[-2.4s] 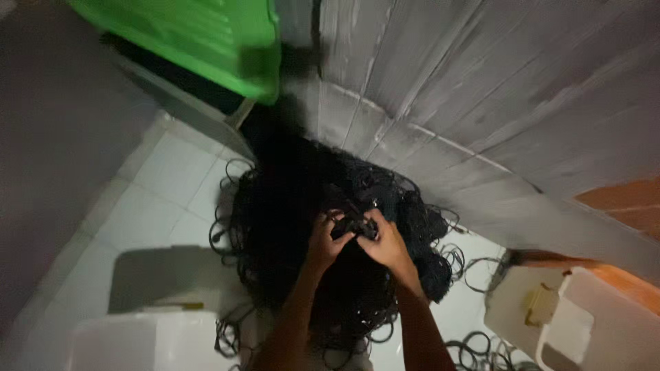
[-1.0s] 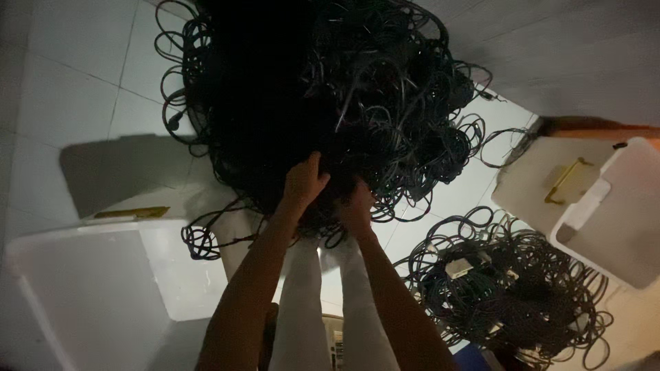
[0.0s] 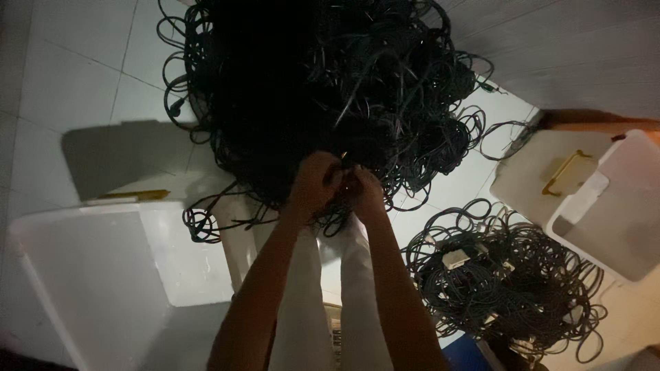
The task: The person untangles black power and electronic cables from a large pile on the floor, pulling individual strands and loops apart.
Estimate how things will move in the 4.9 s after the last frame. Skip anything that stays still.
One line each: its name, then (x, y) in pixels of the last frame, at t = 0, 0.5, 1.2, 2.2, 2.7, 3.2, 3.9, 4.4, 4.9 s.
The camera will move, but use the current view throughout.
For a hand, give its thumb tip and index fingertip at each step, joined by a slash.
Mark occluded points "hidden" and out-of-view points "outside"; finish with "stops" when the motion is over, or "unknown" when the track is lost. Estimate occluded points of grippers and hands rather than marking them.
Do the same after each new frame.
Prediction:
coiled black cable bundle: (343, 180) (339, 200) (309, 266) (305, 344) (327, 280) (326, 308) (345, 249) (341, 211) (340, 199)
left hand: (339, 168)/(332, 162) (327, 203)/(318, 215) (291, 294)/(282, 303) (334, 281)/(340, 269) (316, 277)/(316, 286) (322, 321)/(338, 278) (341, 253)/(336, 229) (333, 215)/(314, 187) (319, 204)/(312, 196)
right hand: (350, 177)/(349, 178) (353, 179)/(358, 164) (320, 244)/(327, 247) outside (327, 275)/(318, 258) (333, 302)/(326, 285) (349, 245)/(350, 235) (356, 211)/(356, 202) (366, 175)/(381, 156)

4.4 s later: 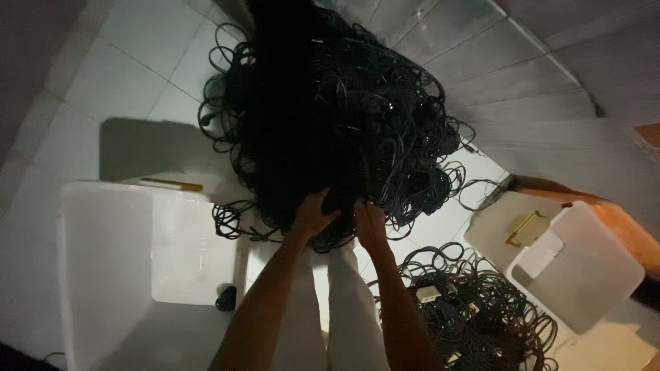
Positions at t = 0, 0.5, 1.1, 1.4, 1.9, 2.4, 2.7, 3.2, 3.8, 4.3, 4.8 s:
coiled black cable bundle: (344, 211) (344, 203) (350, 206) (353, 218) (340, 225) (349, 227) (352, 224) (339, 231) (332, 233) (332, 231) (321, 215)
left hand: (337, 214)/(325, 187) (323, 207)/(317, 199) (367, 205)/(355, 205) (365, 219)/(361, 207) (343, 224)/(334, 218) (348, 227)/(347, 232) (362, 237)/(362, 238) (319, 234)/(313, 232) (319, 239)/(312, 235) (312, 234)/(307, 230) (320, 228)/(317, 225)
right hand: (359, 213)/(359, 205) (373, 182)/(387, 169) (331, 215)/(336, 205) (344, 229)/(342, 222) (348, 230)/(344, 225) (355, 223)/(359, 223) (355, 233)/(363, 223) (366, 243)/(370, 240) (353, 255)/(353, 260) (355, 247)/(352, 244) (312, 226)/(319, 208)

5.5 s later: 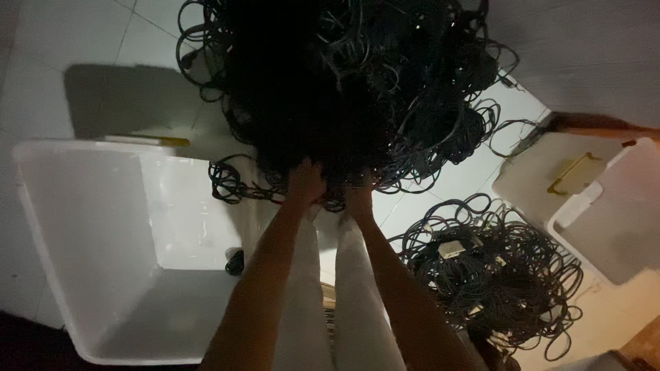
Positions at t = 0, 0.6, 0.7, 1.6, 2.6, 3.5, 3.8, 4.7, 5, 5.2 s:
coiled black cable bundle: (334, 181) (330, 186) (327, 187) (323, 181) (331, 192) (315, 195) (322, 200) (306, 298) (332, 355) (359, 369)
left hand: (320, 180)/(316, 165) (318, 183)/(311, 182) (314, 183)/(308, 182) (304, 164)/(297, 146) (307, 180)/(313, 189) (294, 185)/(280, 180) (305, 221)/(298, 221) (313, 269)/(300, 235) (358, 278)/(361, 262) (356, 255)/(358, 244)
right hand: (346, 184)/(367, 166) (346, 182)/(355, 170) (345, 181)/(355, 167) (341, 202)/(338, 191) (359, 171)/(353, 172) (338, 195)/(335, 185) (350, 191)/(343, 189) (318, 289)/(325, 314) outside outside

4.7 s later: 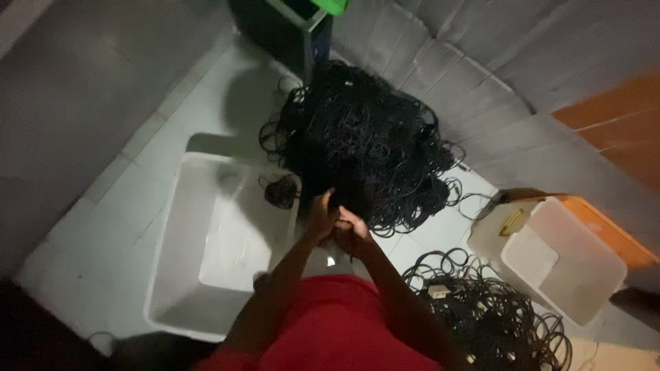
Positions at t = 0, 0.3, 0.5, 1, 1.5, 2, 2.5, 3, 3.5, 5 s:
coiled black cable bundle: (334, 222) (349, 231) (364, 227) (397, 214) (399, 215) (386, 214) (408, 226) (397, 220) (393, 232) (398, 233)
left hand: (339, 208)/(333, 192) (365, 206)/(367, 201) (364, 188)/(366, 187) (395, 199)/(398, 183) (394, 235)/(386, 229) (406, 188)/(400, 184) (396, 203)/(395, 200) (405, 230)/(394, 229) (394, 216)/(392, 206) (380, 233)/(374, 204)
right hand: (343, 206)/(345, 223) (358, 213)/(365, 221) (377, 207)/(385, 218) (432, 195)/(423, 206) (415, 164)/(410, 176) (403, 213)/(390, 206) (454, 213)/(442, 217) (402, 189)/(401, 191) (415, 218)/(412, 247) (460, 223)/(452, 246)

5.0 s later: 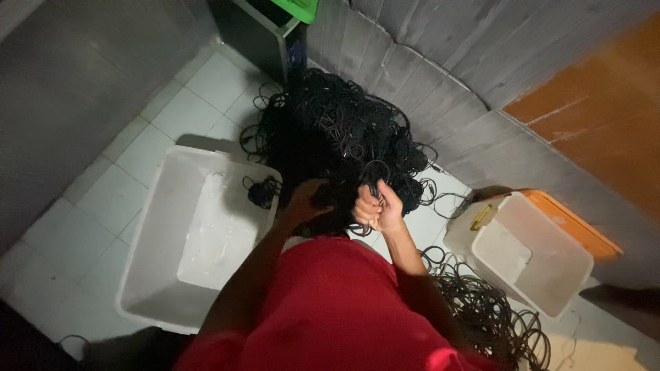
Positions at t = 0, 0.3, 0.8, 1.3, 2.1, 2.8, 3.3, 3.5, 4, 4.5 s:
coiled black cable bundle: (340, 201) (342, 201) (349, 191) (344, 186) (341, 163) (345, 162) (342, 183) (342, 185) (342, 177) (336, 194)
left hand: (330, 208)/(325, 181) (343, 200)/(341, 192) (344, 199)/(338, 188) (337, 192)/(331, 195) (338, 168)/(334, 174) (347, 168)/(336, 163) (349, 197)/(334, 179) (345, 200)/(338, 175) (345, 184)/(341, 155) (337, 199)/(331, 182)
right hand: (384, 179)/(379, 203) (384, 183)/(379, 206) (404, 186)/(397, 204) (383, 180)/(384, 194) (369, 167)/(386, 184) (385, 139)/(385, 146) (347, 149)/(340, 148) (345, 187)/(344, 169) (355, 186)/(349, 173) (372, 152)/(363, 157)

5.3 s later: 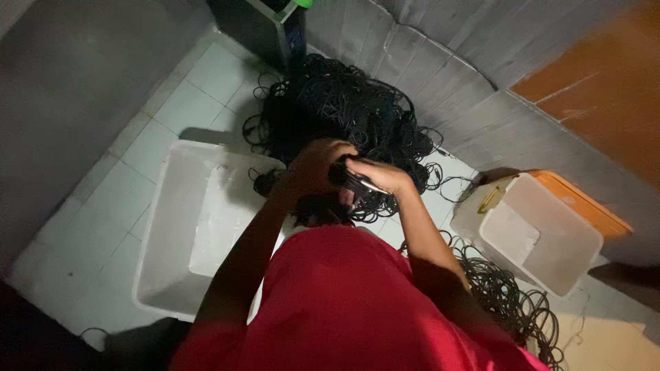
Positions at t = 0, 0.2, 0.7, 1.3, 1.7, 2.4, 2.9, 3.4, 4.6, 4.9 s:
coiled black cable bundle: (342, 180) (342, 182) (345, 183) (331, 180) (318, 177) (318, 175) (326, 180) (328, 177) (334, 154) (339, 149)
left hand: (350, 196)/(351, 153) (349, 199)/(352, 161) (347, 194)/(347, 166) (332, 194)/(331, 163) (323, 193)/(325, 157) (320, 194)/(326, 164) (333, 187)/(333, 165) (331, 179)/(329, 162) (339, 193)/(336, 184) (327, 195)/(324, 189)
right hand: (349, 164)/(344, 183) (346, 171)/(345, 171) (341, 167)/(349, 181) (332, 163)/(333, 179) (321, 160)/(325, 176) (321, 155)/(335, 178) (341, 161)/(341, 171) (336, 194)/(338, 156) (337, 165)/(337, 140) (348, 157)/(347, 128)

